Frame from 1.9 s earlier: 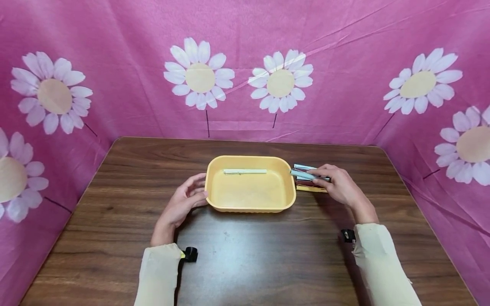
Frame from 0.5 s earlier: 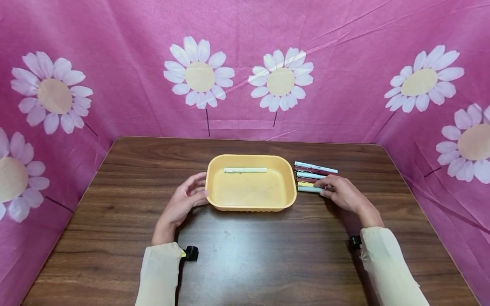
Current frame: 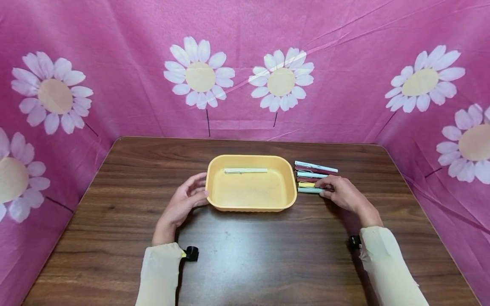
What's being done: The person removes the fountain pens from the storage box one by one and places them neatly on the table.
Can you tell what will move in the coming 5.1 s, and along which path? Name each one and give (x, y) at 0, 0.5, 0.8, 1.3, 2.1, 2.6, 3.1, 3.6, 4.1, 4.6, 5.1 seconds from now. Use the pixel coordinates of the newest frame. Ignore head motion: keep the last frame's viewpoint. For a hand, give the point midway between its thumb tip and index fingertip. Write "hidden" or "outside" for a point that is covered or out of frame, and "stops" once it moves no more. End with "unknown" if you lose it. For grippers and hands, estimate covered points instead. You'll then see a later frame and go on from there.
right hand: (324, 191) (326, 192) (326, 189) (315, 184) (286, 176) (275, 175) (266, 173) (258, 171) (249, 173) (247, 175) (246, 180)

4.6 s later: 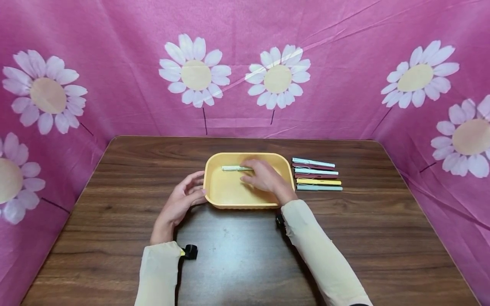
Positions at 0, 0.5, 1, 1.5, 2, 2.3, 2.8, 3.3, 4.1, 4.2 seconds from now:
pale mint fountain pen: (242, 168) (243, 175) (244, 177) (242, 176) (242, 173) (243, 172) (246, 171) (250, 172) (260, 170) (260, 169)
right hand: (244, 173) (244, 178) (246, 180) (244, 179) (245, 176) (246, 174) (250, 173) (254, 174) (265, 170) (266, 170)

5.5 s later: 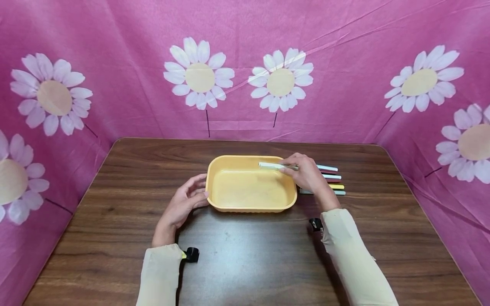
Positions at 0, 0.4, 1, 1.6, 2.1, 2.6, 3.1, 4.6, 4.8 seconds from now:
pale mint fountain pen: (279, 167) (284, 165) (291, 164) (297, 163) (302, 162) (306, 163) (311, 161) stops
right hand: (285, 167) (292, 166) (298, 165) (303, 164) (309, 163) (313, 162) (318, 161) stops

